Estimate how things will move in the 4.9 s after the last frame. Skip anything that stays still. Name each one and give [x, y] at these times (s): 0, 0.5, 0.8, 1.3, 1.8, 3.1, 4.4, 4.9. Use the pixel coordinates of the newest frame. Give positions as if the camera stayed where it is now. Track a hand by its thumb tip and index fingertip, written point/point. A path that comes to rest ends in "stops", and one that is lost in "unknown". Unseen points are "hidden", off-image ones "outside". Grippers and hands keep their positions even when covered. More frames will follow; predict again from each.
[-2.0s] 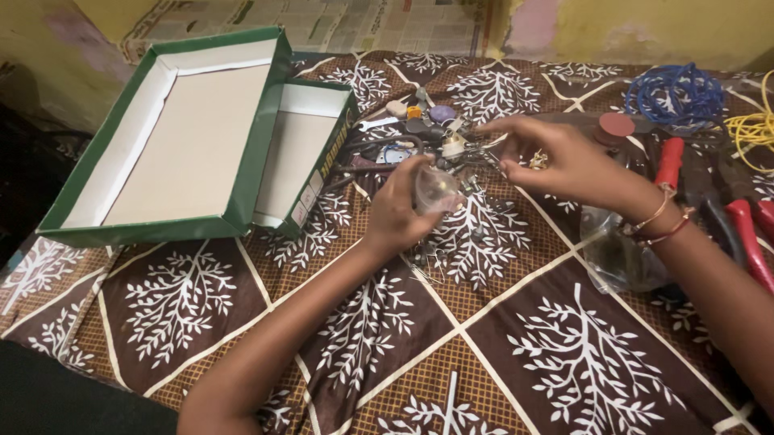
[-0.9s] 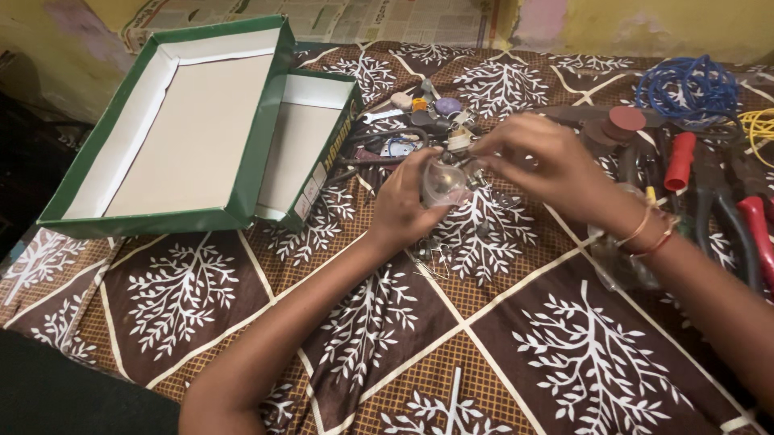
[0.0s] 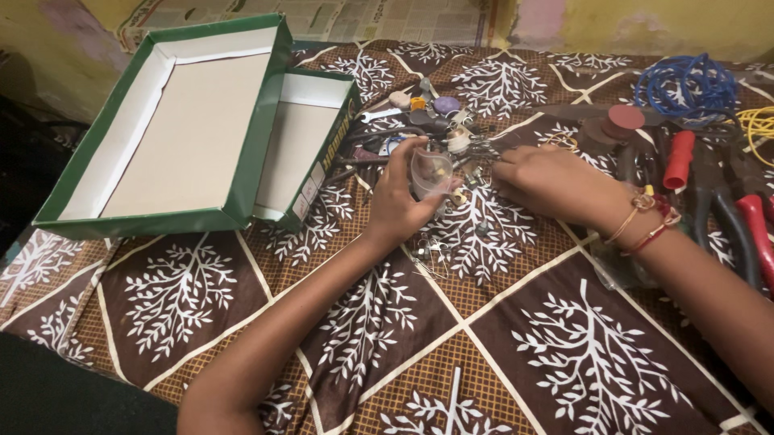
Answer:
small clear plastic pouch: [431, 172] [431, 172] [431, 172] [430, 172] [434, 172] [427, 170] [406, 160] [422, 168]
left hand: [458, 189]/[422, 138] [457, 191]/[423, 137] [458, 191]/[421, 138] [456, 190]/[422, 138] [457, 189]/[428, 135] [449, 178]/[424, 138] [425, 152]/[408, 141] [439, 173]/[424, 142]
right hand: [503, 189]/[511, 180] [509, 194]/[511, 184] [506, 193]/[507, 179] [517, 187]/[512, 182] [489, 163]/[485, 158] [487, 152]/[481, 148] [477, 210]/[473, 195] [499, 166]/[493, 154]

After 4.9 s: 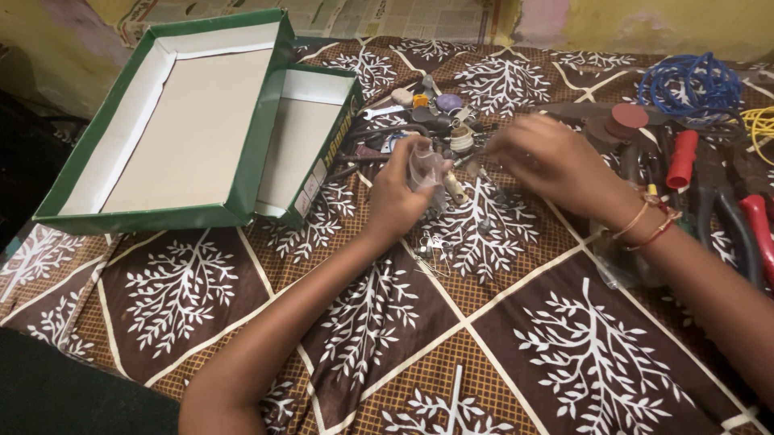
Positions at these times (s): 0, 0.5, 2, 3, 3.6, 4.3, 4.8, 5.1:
small clear plastic pouch: [424, 167] [445, 185] [406, 158] [373, 153] [373, 152] [383, 152] stops
left hand: [442, 172]/[427, 141] [458, 196]/[443, 154] [421, 154]/[407, 135] [384, 142]/[367, 129] [386, 143]/[372, 133] [393, 142]/[384, 135] [398, 143]/[387, 135] [399, 144]/[391, 138]
right hand: [502, 165]/[496, 153] [478, 182]/[473, 170] [515, 200]/[475, 170] [460, 193]/[454, 172] [447, 211]/[437, 194] [468, 202]/[460, 200] [458, 195]/[448, 177] [442, 199]/[448, 183]

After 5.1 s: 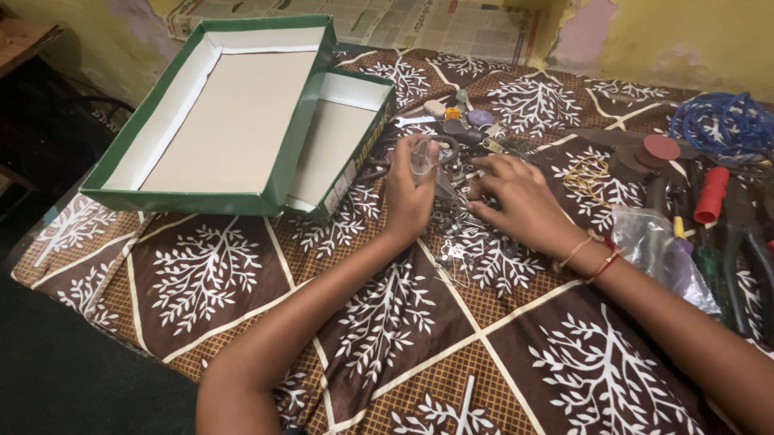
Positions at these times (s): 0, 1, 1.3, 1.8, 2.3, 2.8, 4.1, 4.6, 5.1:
small clear plastic pouch: [424, 160] [437, 164] [450, 175] [453, 176] [452, 180] [421, 159] [439, 167] [455, 183] [453, 177]
thin metal rotary bit: hidden [498, 171] [486, 163] [468, 167] hidden hidden hidden hidden hidden
left hand: [436, 151]/[427, 145] [455, 163]/[444, 156] [468, 175]/[452, 155] [463, 186]/[456, 155] [463, 188]/[456, 156] [436, 153]/[427, 146] [462, 166]/[442, 148] [468, 195]/[463, 151] [472, 177]/[455, 152]
right hand: [472, 209]/[478, 194] [502, 182]/[509, 173] [512, 169]/[504, 158] [479, 176]/[485, 165] [482, 195]/[469, 183] [479, 214]/[470, 186] [487, 187]/[489, 177] [474, 191]/[474, 170] [499, 162]/[496, 149]

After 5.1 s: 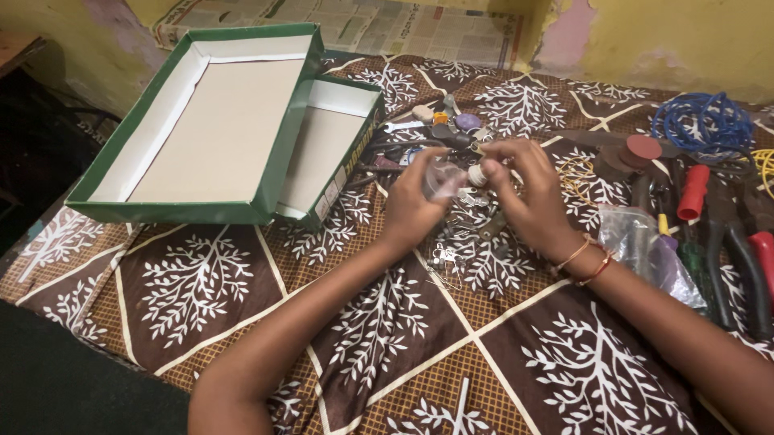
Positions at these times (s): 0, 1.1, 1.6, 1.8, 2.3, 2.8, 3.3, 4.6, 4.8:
small clear plastic pouch: [443, 180] [421, 165] [421, 166] [421, 166] [422, 165] [427, 168] [454, 190] [408, 161] [410, 162]
left hand: [461, 180]/[445, 155] [438, 165]/[424, 147] [445, 168]/[425, 147] [445, 160]/[428, 151] [448, 161]/[430, 152] [453, 165]/[430, 147] [467, 198]/[458, 159] [419, 167]/[407, 141] [418, 164]/[413, 142]
right hand: [488, 165]/[485, 152] [471, 222]/[464, 209] [468, 214]/[467, 198] [468, 211]/[472, 197] [472, 199]/[479, 190] [489, 185]/[496, 175] [513, 200]/[520, 199] [474, 219]/[466, 212] [483, 220]/[450, 207]

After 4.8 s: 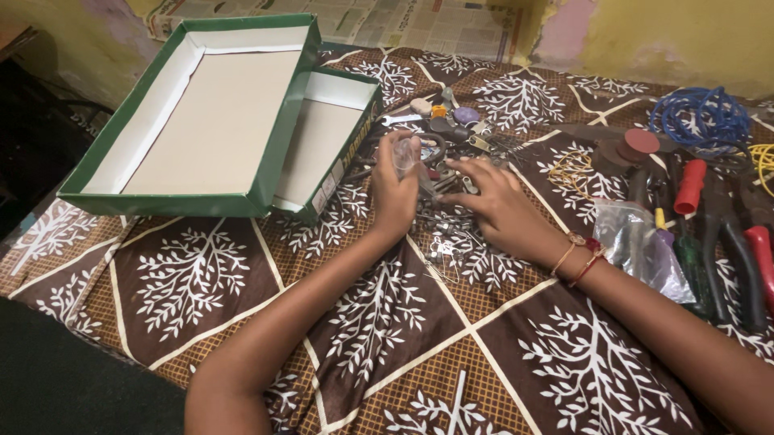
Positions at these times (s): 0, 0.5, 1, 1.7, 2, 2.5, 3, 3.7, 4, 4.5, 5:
small clear plastic pouch: [406, 156] [405, 156] [406, 156] [416, 158] [417, 159] [456, 186] [460, 195] [457, 198] [453, 188] [380, 153] [378, 153]
thin metal rotary bit: hidden hidden hidden hidden hidden [479, 181] [465, 189] hidden hidden hidden hidden
left hand: [415, 158]/[410, 135] [416, 145]/[409, 138] [417, 146]/[411, 141] [430, 152]/[419, 138] [437, 149]/[417, 133] [465, 191]/[459, 157] [462, 206]/[465, 163] [461, 205]/[466, 168] [462, 188]/[463, 165] [393, 133]/[388, 140] [387, 133]/[387, 141]
right hand: [480, 214]/[447, 201] [481, 217]/[449, 213] [482, 225]/[461, 226] [445, 225]/[451, 215] [490, 182]/[489, 184] [500, 185]/[505, 179] [479, 202]/[473, 191] [469, 222]/[461, 208] [470, 219]/[462, 203] [457, 213]/[449, 209] [490, 216]/[478, 201]

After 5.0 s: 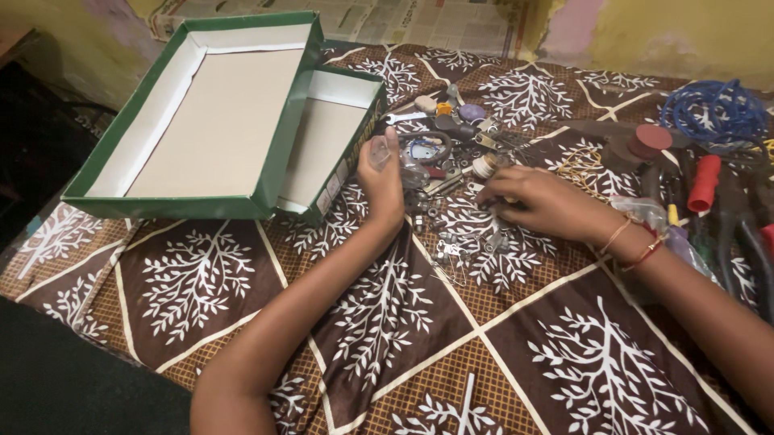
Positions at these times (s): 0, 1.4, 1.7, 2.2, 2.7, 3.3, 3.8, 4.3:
small clear plastic pouch: [382, 152] [383, 151] [383, 151] [386, 150] [403, 153] [456, 188] [462, 201] [425, 167]
thin metal rotary bit: hidden hidden hidden hidden [461, 183] [477, 184] hidden hidden
left hand: [391, 132]/[391, 140] [393, 132]/[395, 140] [393, 133]/[397, 143] [398, 133]/[397, 139] [422, 138]/[414, 148] [468, 192]/[460, 169] [474, 201]/[474, 177] [436, 152]/[438, 144]
right hand: [496, 216]/[484, 200] [469, 218]/[442, 192] [465, 220]/[449, 190] [455, 214]/[461, 200] [476, 186]/[481, 183] [490, 191]/[495, 182] [473, 217]/[471, 204] [485, 190]/[486, 169]

